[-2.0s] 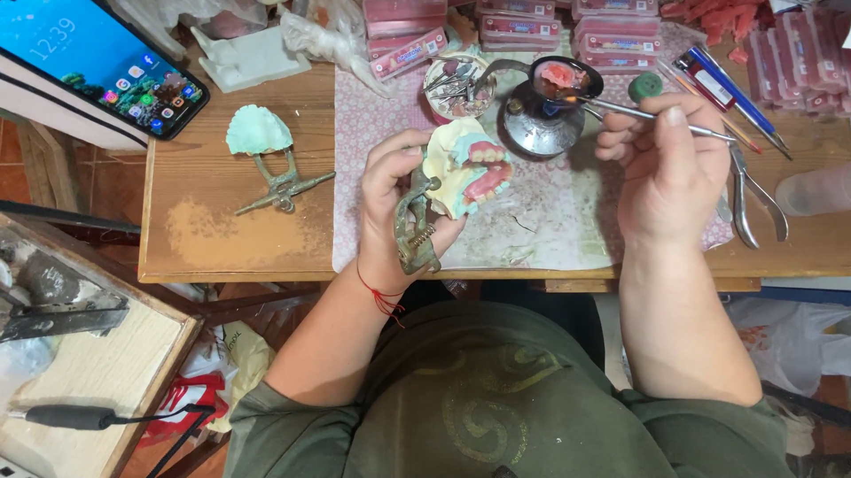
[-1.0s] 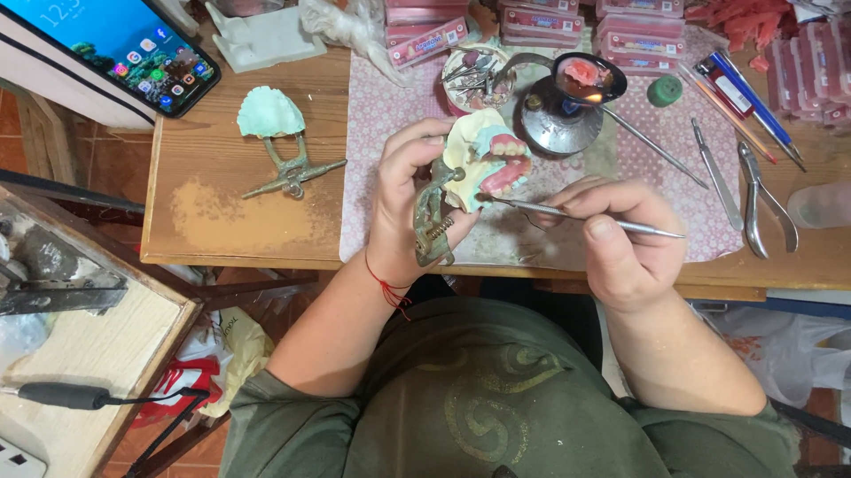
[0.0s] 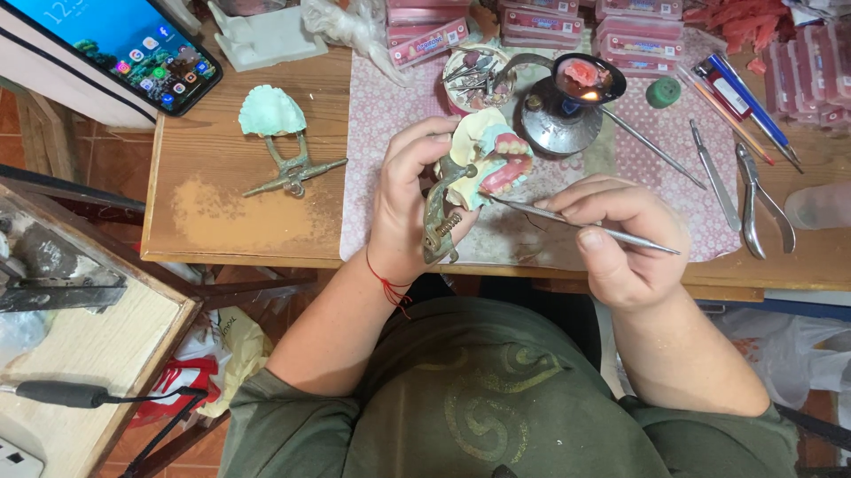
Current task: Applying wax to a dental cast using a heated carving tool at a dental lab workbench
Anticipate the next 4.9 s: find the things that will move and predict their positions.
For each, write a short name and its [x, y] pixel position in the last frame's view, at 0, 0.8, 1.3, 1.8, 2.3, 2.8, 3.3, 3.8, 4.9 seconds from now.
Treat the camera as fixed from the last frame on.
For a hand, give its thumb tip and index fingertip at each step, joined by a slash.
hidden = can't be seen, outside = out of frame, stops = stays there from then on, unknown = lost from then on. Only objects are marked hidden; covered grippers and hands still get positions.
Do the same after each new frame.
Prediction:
metal wax carving tool: [581, 223] [581, 229] [591, 223] [677, 118] [677, 164] [579, 210] [580, 213] [586, 218] [678, 172]
left hand: [479, 194]/[443, 142] [480, 189]/[448, 143] [482, 192]/[445, 146] [479, 195]/[437, 149] [471, 191]/[439, 151] [480, 190]/[442, 157] stops
right hand: [586, 231]/[575, 216] [575, 239]/[565, 224] [600, 230]/[587, 216] [699, 107]/[676, 108] [699, 157]/[676, 157] [598, 214]/[579, 203] [593, 221]/[576, 207] [601, 226]/[588, 213] [709, 168]/[681, 165]

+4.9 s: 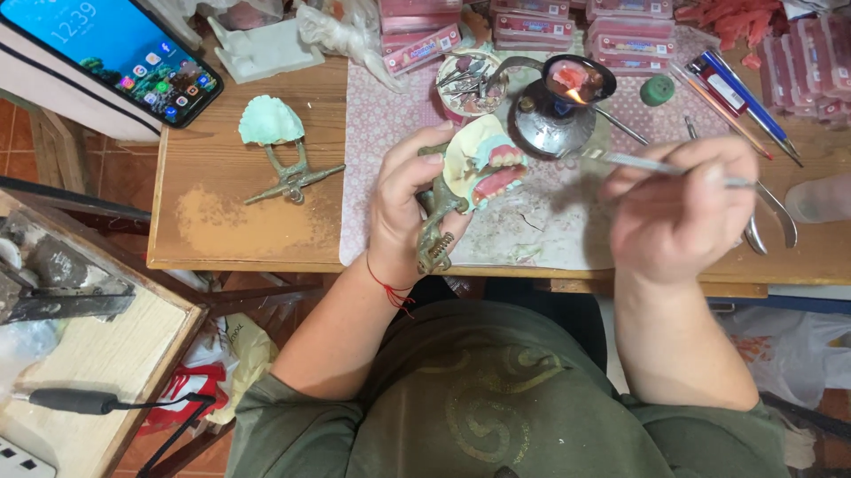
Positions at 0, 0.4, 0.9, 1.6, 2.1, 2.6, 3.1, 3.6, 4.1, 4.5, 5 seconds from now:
metal wax carving tool: [668, 169] [574, 209] [578, 210] [587, 219] [586, 215] [581, 214] [584, 218] [579, 216] [697, 126] [738, 128] [763, 126]
left hand: [472, 200]/[436, 162] [479, 197]/[445, 162] [479, 194]/[443, 162] [472, 192]/[436, 162] [469, 202]/[428, 161] [472, 192]/[433, 161] [474, 193]/[431, 161] [474, 193]/[431, 161] [477, 204]/[426, 156] [481, 203]/[422, 158] [482, 200]/[421, 146]
right hand: [697, 163]/[671, 162] [593, 214]/[576, 204] [596, 218]/[580, 206] [598, 227]/[586, 214] [601, 223]/[593, 208] [593, 223]/[580, 208] [599, 225]/[586, 210] [591, 221]/[578, 208] [713, 124]/[703, 120] [764, 123]/[749, 115] [787, 116]/[764, 118]

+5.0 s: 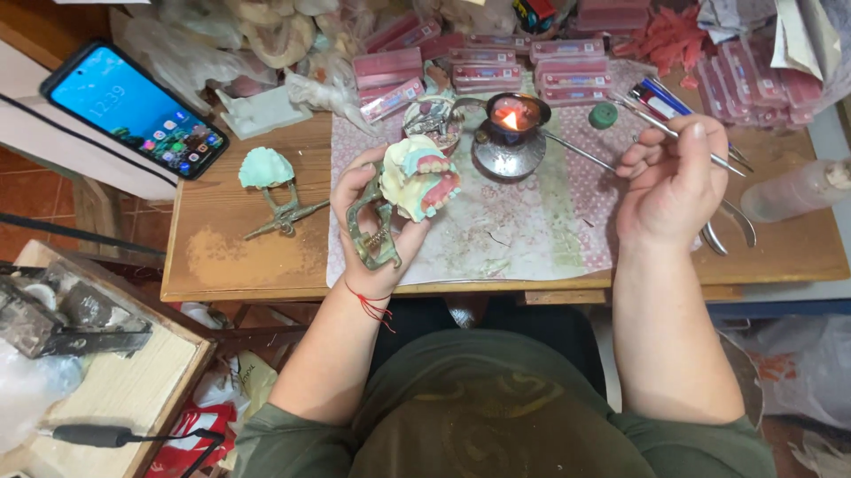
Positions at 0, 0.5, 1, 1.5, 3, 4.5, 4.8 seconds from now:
metal wax carving tool: [678, 135] [663, 136] [647, 150] [654, 150] [656, 154] [562, 145] [567, 130]
left hand: [431, 216]/[369, 173] [427, 215]/[374, 173] [428, 214]/[371, 176] [401, 215]/[380, 189] [434, 231]/[376, 183] [435, 226]/[371, 179] [435, 227]/[370, 176]
right hand: [694, 125]/[679, 129] [678, 123]/[660, 128] [665, 141]/[647, 145] [673, 145]/[656, 148] [669, 144]/[656, 151] [503, 194]/[548, 149] [505, 184]/[557, 138]

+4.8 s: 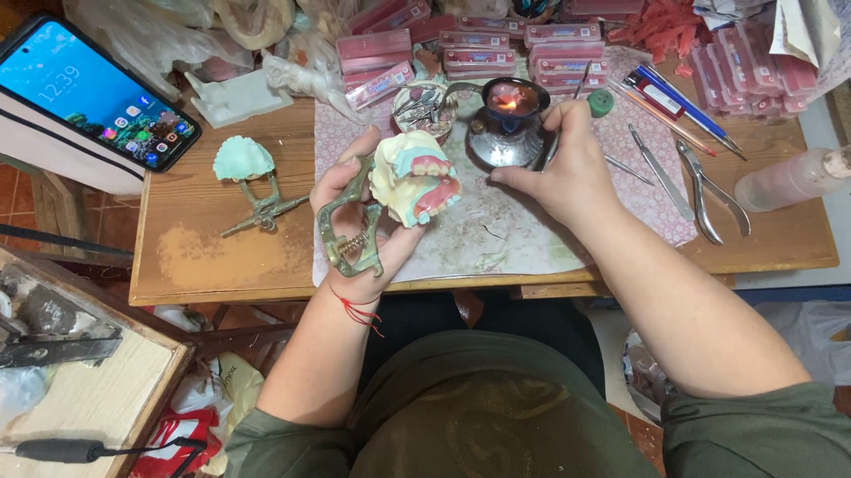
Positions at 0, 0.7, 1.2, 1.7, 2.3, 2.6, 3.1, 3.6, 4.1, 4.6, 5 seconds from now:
dental casts with teeth on metal articulator: [391, 195] [396, 191] [394, 187] [389, 189] [388, 186] [386, 184] [377, 182] [379, 183] [379, 184] [382, 183] [392, 185]
metal wax carving tool: [564, 119] [582, 151] [588, 170] [619, 171] [569, 211] [603, 188] [600, 183] [600, 182] [599, 183] [583, 183] [586, 184]
round metal alcohol burner: [505, 138] [514, 170] [501, 180] stops
left hand: [428, 225]/[356, 170] [432, 223]/[362, 169] [432, 220]/[360, 164] [428, 220]/[357, 161] [431, 214]/[357, 158] [430, 213]/[357, 160] [430, 206]/[350, 158] [428, 207]/[352, 156] [426, 208]/[350, 157] [430, 208]/[339, 154] [436, 215]/[379, 138]
right hand: [498, 177]/[553, 129] [503, 212]/[567, 166] [503, 223]/[568, 171] [638, 158]/[594, 157] [584, 180]/[558, 207] [620, 166]/[588, 188] [627, 158]/[588, 182] [627, 157]/[588, 181] [625, 158]/[587, 181] [592, 176]/[577, 179] [607, 172]/[584, 180]

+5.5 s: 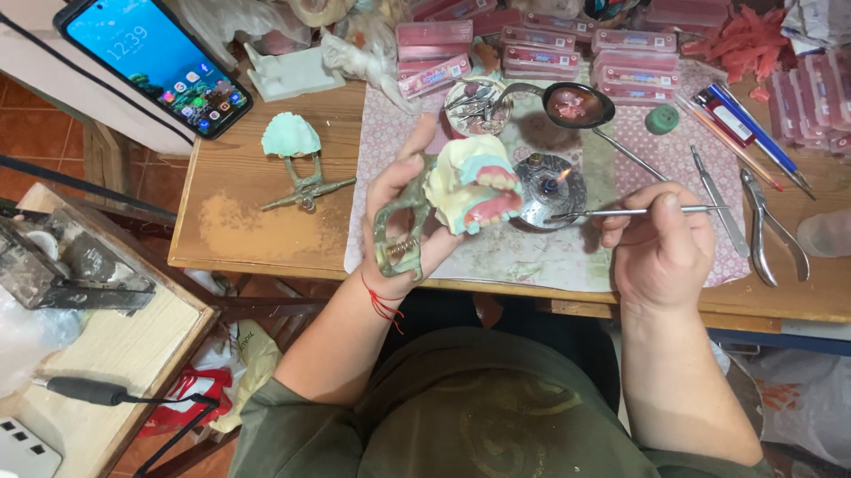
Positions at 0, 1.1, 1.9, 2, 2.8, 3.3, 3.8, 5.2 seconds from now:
dental casts with teeth on metal articulator: [448, 199] [443, 248] [454, 222] [455, 222] [462, 218] [461, 221] [456, 218] [457, 230]
metal wax carving tool: [633, 211] [633, 209] [696, 151] [688, 138] [646, 218] [584, 275] [598, 293] [597, 291]
left hand: [465, 234]/[421, 168] [476, 302]/[428, 195] [465, 276]/[426, 184] [467, 269]/[431, 185] [475, 267]/[433, 198] [479, 268]/[428, 201] [474, 264]/[425, 201] [460, 255]/[438, 193]
right hand: [662, 198]/[632, 208] [660, 195]/[635, 206] [703, 146]/[680, 147] [708, 126]/[680, 130] [685, 207]/[650, 212] [592, 278]/[577, 266] [605, 294]/[590, 277] [608, 298]/[593, 281]

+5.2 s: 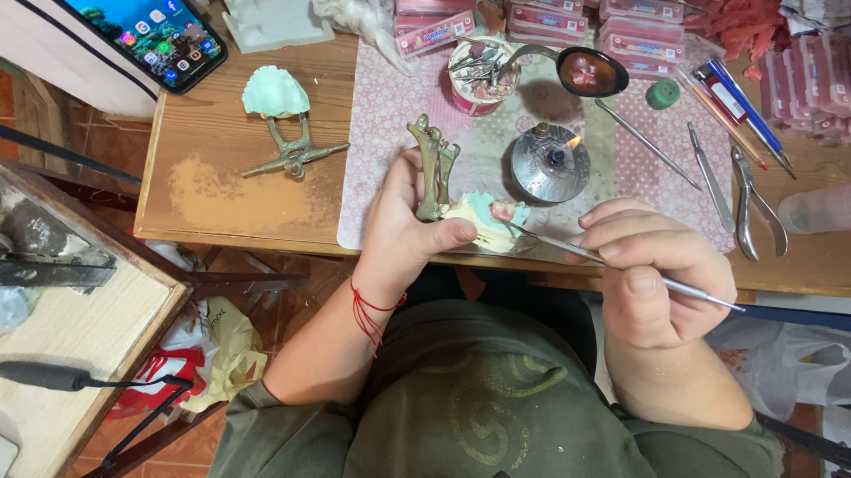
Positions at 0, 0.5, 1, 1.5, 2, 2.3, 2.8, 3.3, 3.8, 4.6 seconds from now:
dental casts with teeth on metal articulator: [465, 202] [464, 206] [468, 210] [465, 207] [469, 213] [467, 212] [468, 212] [467, 212] [457, 206] [507, 229]
metal wax carving tool: [621, 266] [636, 264] [649, 264] [687, 94] [643, 206] [627, 225] [648, 234] [628, 233] [603, 181] [620, 207]
left hand: [472, 228]/[442, 161] [466, 231]/[449, 161] [472, 235]/[454, 165] [453, 214]/[460, 171] [458, 215]/[467, 179] [457, 213]/[471, 180] [459, 214]/[471, 180] [459, 214]/[470, 179] [423, 208]/[458, 170] [458, 290]/[430, 170]
right hand: [634, 273]/[615, 255] [641, 267]/[631, 248] [648, 265]/[644, 241] [716, 79]/[701, 87] [669, 192]/[644, 189] [644, 222]/[623, 209] [649, 233]/[645, 208] [645, 232]/[627, 216] [558, 284]/[590, 232] [530, 285]/[592, 268]

